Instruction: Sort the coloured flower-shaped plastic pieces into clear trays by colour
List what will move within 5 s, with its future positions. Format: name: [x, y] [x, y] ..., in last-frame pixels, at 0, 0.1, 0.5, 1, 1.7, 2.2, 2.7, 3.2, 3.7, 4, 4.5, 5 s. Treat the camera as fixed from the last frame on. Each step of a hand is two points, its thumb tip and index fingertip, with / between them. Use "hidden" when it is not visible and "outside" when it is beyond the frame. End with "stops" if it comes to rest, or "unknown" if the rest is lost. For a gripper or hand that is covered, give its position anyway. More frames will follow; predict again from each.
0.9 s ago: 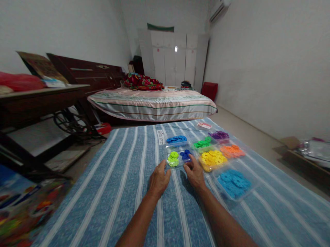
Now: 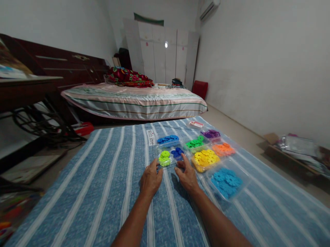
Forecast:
left hand: [160, 169]/[159, 161] [160, 169]/[159, 161] [159, 169]/[159, 160] [159, 170]/[159, 160] [160, 172]/[160, 162] [162, 175]/[161, 164] [167, 176]/[160, 167] [168, 174]/[162, 165] [169, 174]/[162, 165] [169, 174]/[163, 165] [168, 174]/[162, 166] [162, 174]/[161, 168]
right hand: [176, 168]/[181, 153] [176, 168]/[181, 154] [176, 168]/[181, 153] [176, 168]/[181, 153] [178, 168]/[183, 154] [179, 168]/[184, 155] [180, 168]/[184, 154] [184, 162]/[186, 158] [183, 154]/[184, 161] [182, 154]/[182, 163] [180, 154]/[180, 163] [177, 152]/[177, 161]

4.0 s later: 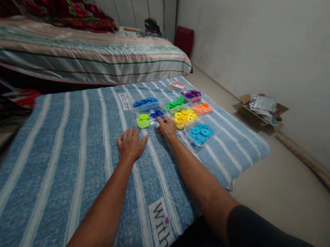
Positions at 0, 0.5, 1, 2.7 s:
clear tray for lime and navy pieces: [150, 119] [149, 119] [148, 120] [123, 126]
left hand: [145, 136]/[138, 130] [144, 136]/[138, 130] [137, 137]/[137, 133] [89, 139]/[111, 131]
right hand: [157, 117]/[158, 125] [155, 117]/[156, 126] [152, 116]/[153, 124] [138, 131]/[143, 121]

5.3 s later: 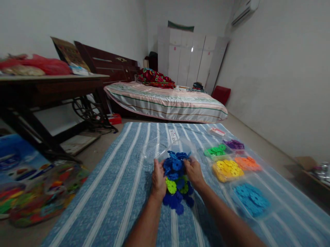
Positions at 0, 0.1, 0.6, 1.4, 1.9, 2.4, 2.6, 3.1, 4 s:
clear tray for blue pieces: [178, 154] [179, 156] [181, 154] [188, 144] [189, 141] stops
right hand: [184, 159]/[182, 161] [184, 162]/[182, 163] [184, 161]/[185, 157] [189, 150]/[188, 149] [191, 145]/[189, 147] [189, 147]/[190, 150] [189, 155]/[190, 156] [254, 171]/[250, 171] [266, 214]/[268, 215]

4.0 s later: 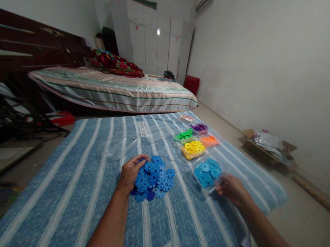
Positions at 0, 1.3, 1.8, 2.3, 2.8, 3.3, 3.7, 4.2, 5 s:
clear tray for lime and navy pieces: [118, 150] [118, 150] [118, 150] [118, 150] [118, 150] [114, 153] [92, 163] [68, 179] [68, 179]
clear tray for turquoise pieces: [208, 174] [152, 146] [150, 145] [162, 142] [170, 145] [162, 147] [140, 137] [121, 144] [122, 142]
left hand: [147, 160]/[146, 157] [129, 156]/[140, 156] [126, 155]/[141, 157] [135, 155]/[143, 157] [118, 157]/[126, 157] [117, 157]/[120, 156] [97, 169]/[107, 167] [96, 179]/[104, 174] [125, 168]/[124, 167]
right hand: [218, 178]/[219, 178] [163, 152]/[168, 139] [163, 149]/[166, 137] [170, 146]/[175, 135] [175, 151]/[180, 145] [169, 150]/[174, 145] [148, 139]/[152, 139] [135, 141]/[135, 143] [205, 160]/[206, 161]

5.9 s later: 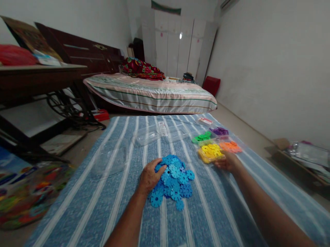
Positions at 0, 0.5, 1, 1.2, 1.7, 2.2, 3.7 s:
clear tray for yellow pieces: [211, 153] [205, 159] [176, 145] [173, 145] [170, 142] [178, 138] [225, 165]
bunch of yellow flower pieces: [211, 152] [204, 159] [173, 151] [166, 165] [168, 189] stops
left hand: [165, 166]/[164, 161] [165, 164]/[163, 161] [156, 159]/[161, 157] [154, 158]/[161, 156] [151, 157]/[159, 155] [156, 157]/[161, 157] [159, 162]/[161, 159]
right hand: [220, 153]/[217, 155] [211, 163]/[212, 157] [186, 153]/[193, 139] [183, 151]/[188, 136] [179, 150]/[182, 134] [184, 146]/[191, 135] [206, 143]/[207, 145]

